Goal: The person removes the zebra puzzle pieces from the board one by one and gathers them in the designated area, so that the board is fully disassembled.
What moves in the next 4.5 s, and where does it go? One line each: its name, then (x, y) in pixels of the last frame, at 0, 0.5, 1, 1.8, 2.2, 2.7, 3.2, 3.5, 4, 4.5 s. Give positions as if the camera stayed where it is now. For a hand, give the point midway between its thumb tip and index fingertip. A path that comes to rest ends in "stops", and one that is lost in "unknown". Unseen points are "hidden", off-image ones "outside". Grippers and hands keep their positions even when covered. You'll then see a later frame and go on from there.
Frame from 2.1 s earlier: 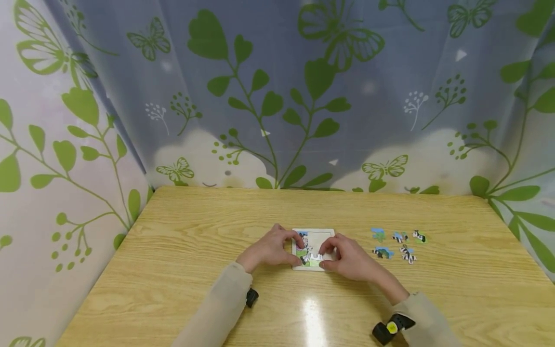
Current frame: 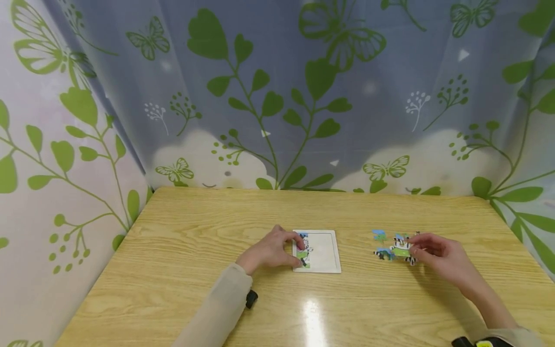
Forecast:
puzzle piece with zebra legs on grass: (401, 250) (430, 256) stops
left hand: (301, 254) (301, 254) (301, 254) (299, 236) stops
right hand: (403, 242) (428, 248) (426, 248) (362, 232) (328, 234) (308, 239) (306, 240) (306, 240) (306, 237) (306, 236)

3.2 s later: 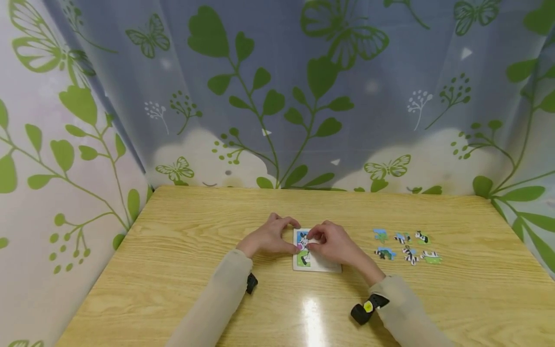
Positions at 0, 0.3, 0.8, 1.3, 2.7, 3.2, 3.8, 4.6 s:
blue puzzle piece with zebra ears: (303, 237) (302, 237) (303, 237) (302, 236) (379, 261) (389, 269) stops
right hand: (307, 239) (307, 240) (307, 236) (307, 235) (378, 257) (387, 267) (380, 252) (326, 241)

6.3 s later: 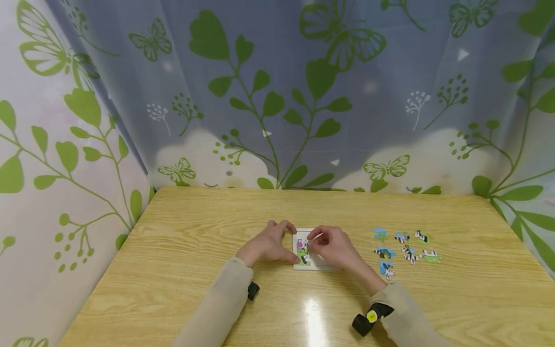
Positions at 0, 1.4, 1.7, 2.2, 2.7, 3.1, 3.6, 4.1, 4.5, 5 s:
puzzle piece with pink zebra muzzle: (303, 245) (382, 254) (402, 260) (416, 272) stops
right hand: (308, 239) (384, 247) (402, 253) (413, 264) (409, 261) (374, 244) (332, 248) (312, 249) (304, 253) (307, 250)

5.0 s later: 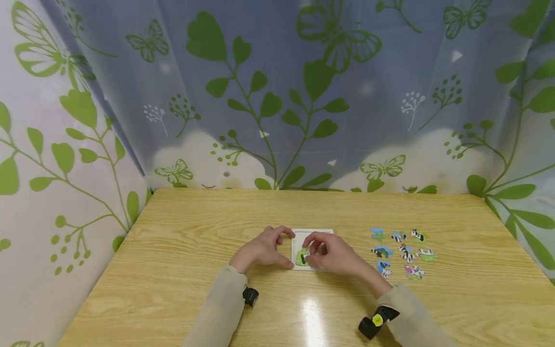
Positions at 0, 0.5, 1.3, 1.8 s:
green corner puzzle piece: (303, 256) (316, 251) (375, 248) (402, 251)
right hand: (305, 250) (318, 241) (373, 236) (400, 240)

